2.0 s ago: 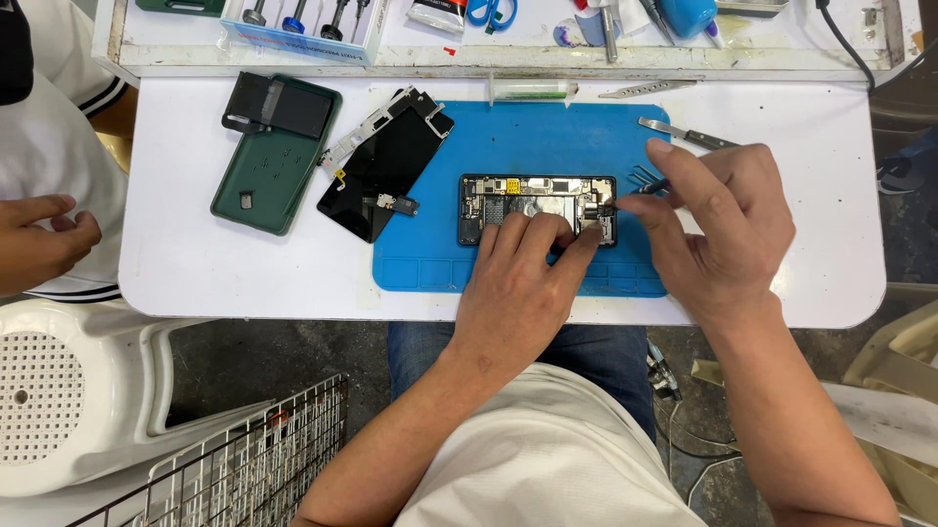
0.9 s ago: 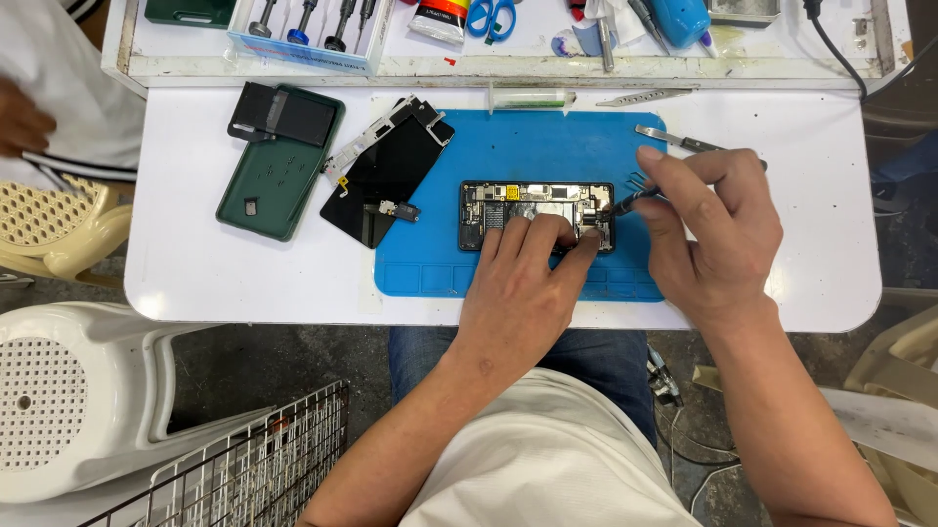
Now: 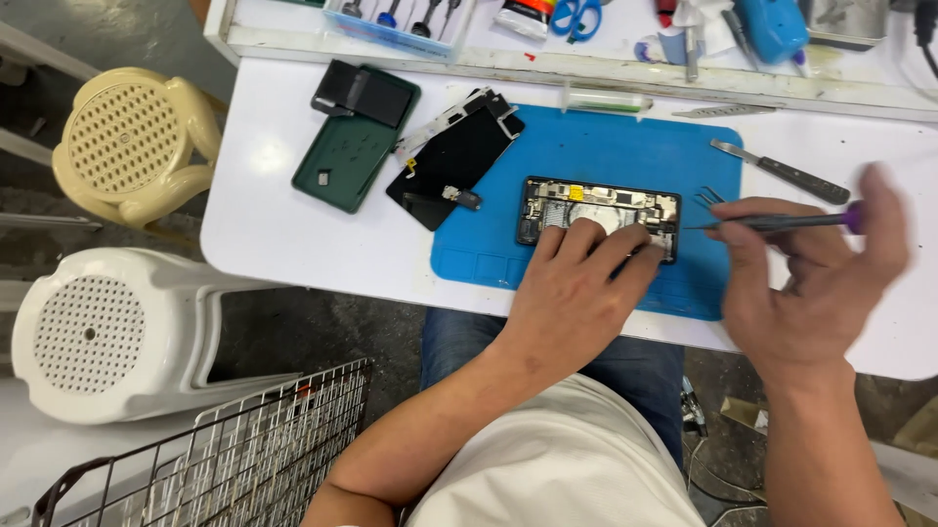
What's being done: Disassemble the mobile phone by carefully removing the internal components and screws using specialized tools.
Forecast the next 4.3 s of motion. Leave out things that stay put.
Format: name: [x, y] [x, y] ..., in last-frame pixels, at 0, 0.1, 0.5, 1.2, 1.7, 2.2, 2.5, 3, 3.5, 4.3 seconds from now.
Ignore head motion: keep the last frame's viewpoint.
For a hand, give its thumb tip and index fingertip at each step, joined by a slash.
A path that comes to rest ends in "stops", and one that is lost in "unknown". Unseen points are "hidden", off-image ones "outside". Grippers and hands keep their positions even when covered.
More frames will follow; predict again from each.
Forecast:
precision screwdriver with purple cap: [777, 222] [801, 222] [785, 228] [793, 232] [811, 262] [778, 289] [777, 288] [773, 291] [814, 272] [759, 244]
left hand: [645, 259]/[656, 247] [632, 263]/[642, 244] [341, 148]/[340, 149] [346, 124]/[340, 133] [666, 286]/[675, 261] [681, 305]/[685, 266] [679, 304]/[683, 262] [677, 306]/[683, 263] [704, 279]/[719, 237] [697, 284]/[713, 214]
right hand: [738, 217]/[810, 199] [756, 221]/[911, 174] [749, 226]/[891, 173] [759, 232]/[905, 180] [754, 264]/[915, 215] [735, 291]/[883, 245] [734, 291]/[880, 244] [726, 294]/[872, 248] [762, 267]/[916, 233] [723, 250]/[837, 199]

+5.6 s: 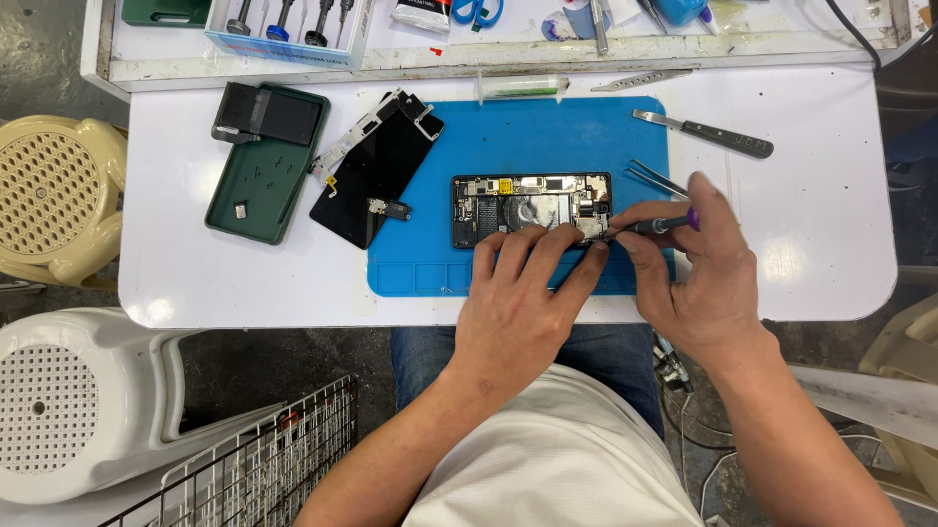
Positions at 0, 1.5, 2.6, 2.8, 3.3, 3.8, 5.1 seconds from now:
precision screwdriver with purple cap: [652, 227] [632, 227] [712, 208] [715, 204] [700, 208] [698, 207] [711, 213]
left hand: [577, 261]/[599, 247] [581, 256]/[589, 246] [397, 216]/[408, 208] [270, 173]/[268, 171] [285, 163]/[277, 175] [286, 163]/[269, 184] [632, 254]/[626, 229]
right hand: [636, 236]/[691, 179] [642, 215]/[654, 190] [679, 208]/[804, 148] [685, 199]/[816, 143] [671, 207]/[786, 145] [669, 207]/[779, 137] [672, 225]/[814, 148]

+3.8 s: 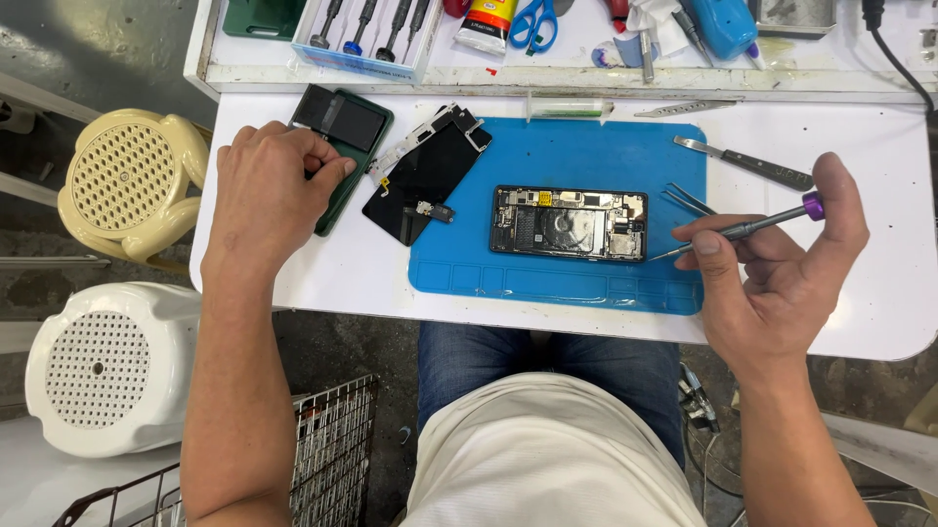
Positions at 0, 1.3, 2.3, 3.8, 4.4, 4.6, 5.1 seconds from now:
precision screwdriver with purple cap: [737, 231] [750, 238] [727, 262] [709, 219] [690, 220] [691, 218] [679, 216]
left hand: [345, 163]/[328, 181] [667, 272]/[662, 246] [659, 272]/[652, 241] [607, 247]/[632, 241] [606, 253]/[636, 239] [608, 253]/[635, 240] [620, 249]/[621, 245]
right hand: [707, 229]/[824, 168] [709, 247]/[859, 181] [686, 270]/[819, 219] [676, 231]/[778, 170] [672, 237]/[741, 167] [668, 234]/[739, 162] [675, 220]/[696, 174]

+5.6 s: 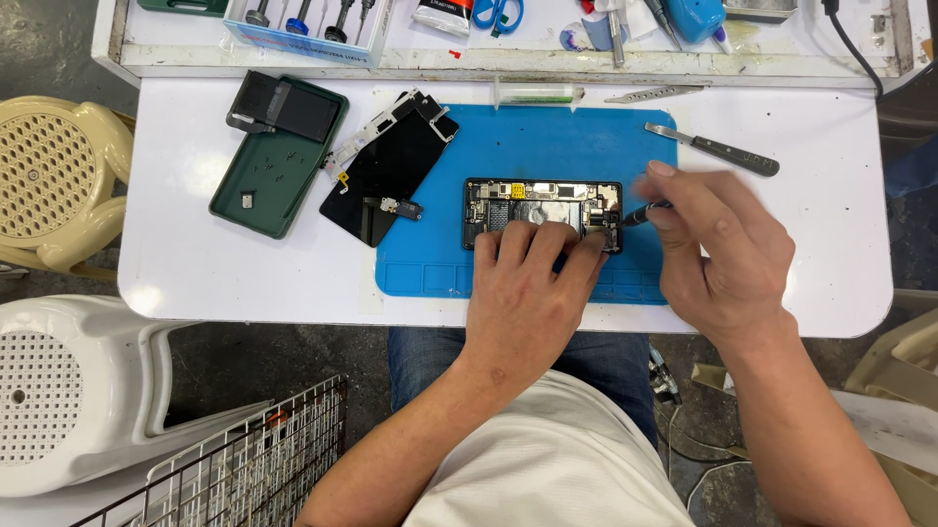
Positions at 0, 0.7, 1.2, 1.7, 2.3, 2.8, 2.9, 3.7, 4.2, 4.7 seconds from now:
right hand: [656, 205]/[658, 174] [657, 199]/[659, 171] [671, 198]/[661, 173] [670, 197]/[657, 172] [642, 203]/[662, 172] [645, 217]/[662, 168] [649, 219]/[662, 167] [651, 225]/[657, 181] [648, 222]/[669, 173] [651, 221]/[677, 164]

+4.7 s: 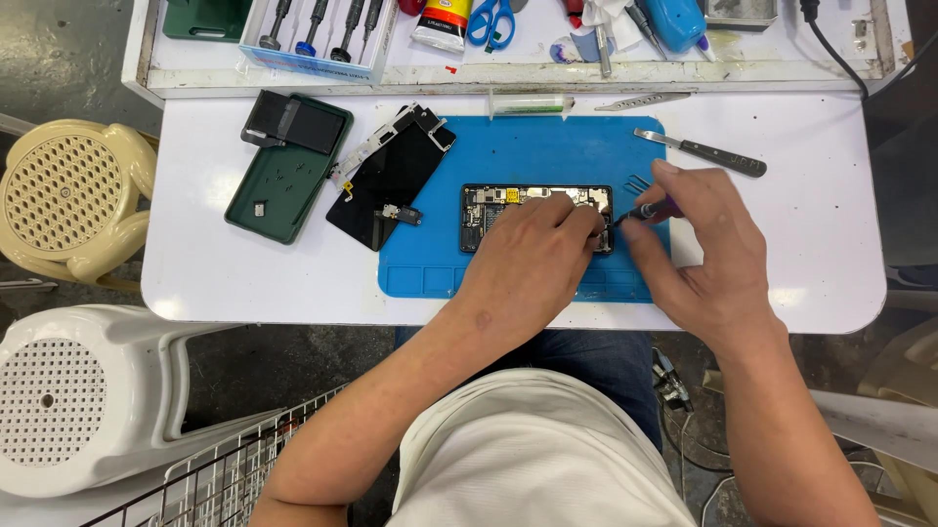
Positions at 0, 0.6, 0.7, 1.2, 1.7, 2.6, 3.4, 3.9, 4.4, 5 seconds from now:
precision screwdriver with purple cap: [645, 211] [643, 220] [651, 214] [660, 213] [699, 205] [661, 217] [659, 222] [637, 231] [636, 232] [643, 226]
right hand: [642, 223]/[661, 165] [639, 231]/[674, 175] [633, 228]/[691, 169] [646, 229]/[705, 153] [682, 214]/[790, 141] [651, 228]/[728, 164] [648, 235]/[715, 171] [642, 240]/[651, 189] [634, 245]/[652, 189] [637, 238]/[670, 180]

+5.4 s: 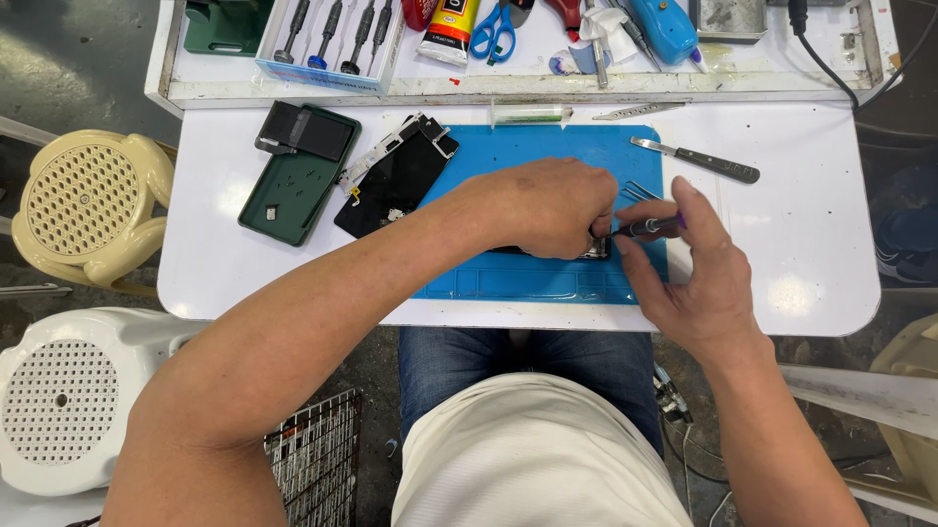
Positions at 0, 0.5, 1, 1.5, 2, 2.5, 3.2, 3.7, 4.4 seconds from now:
precision screwdriver with purple cap: [645, 227] [688, 216] [704, 206] [748, 201] [722, 206] [721, 207] [733, 210] [737, 215] [648, 196]
silver metal shield bracket: [390, 143] [390, 143] [390, 143] [390, 143] [390, 143] [390, 143] [402, 146] [406, 142] [537, 187]
left hand: [585, 245]/[592, 242] [573, 222]/[584, 207] [584, 272]/[569, 252] [613, 209]/[582, 219] [551, 152]/[574, 142] [402, 173]/[410, 178] [392, 167]/[392, 149] [400, 151]/[395, 143] [527, 207]/[531, 189]
right hand: [632, 241]/[687, 172] [662, 227]/[770, 160] [681, 214]/[793, 143] [709, 204]/[839, 144] [693, 205]/[810, 144] [698, 205]/[786, 155] [714, 207]/[817, 148] [721, 215]/[812, 151] [593, 205]/[594, 157]

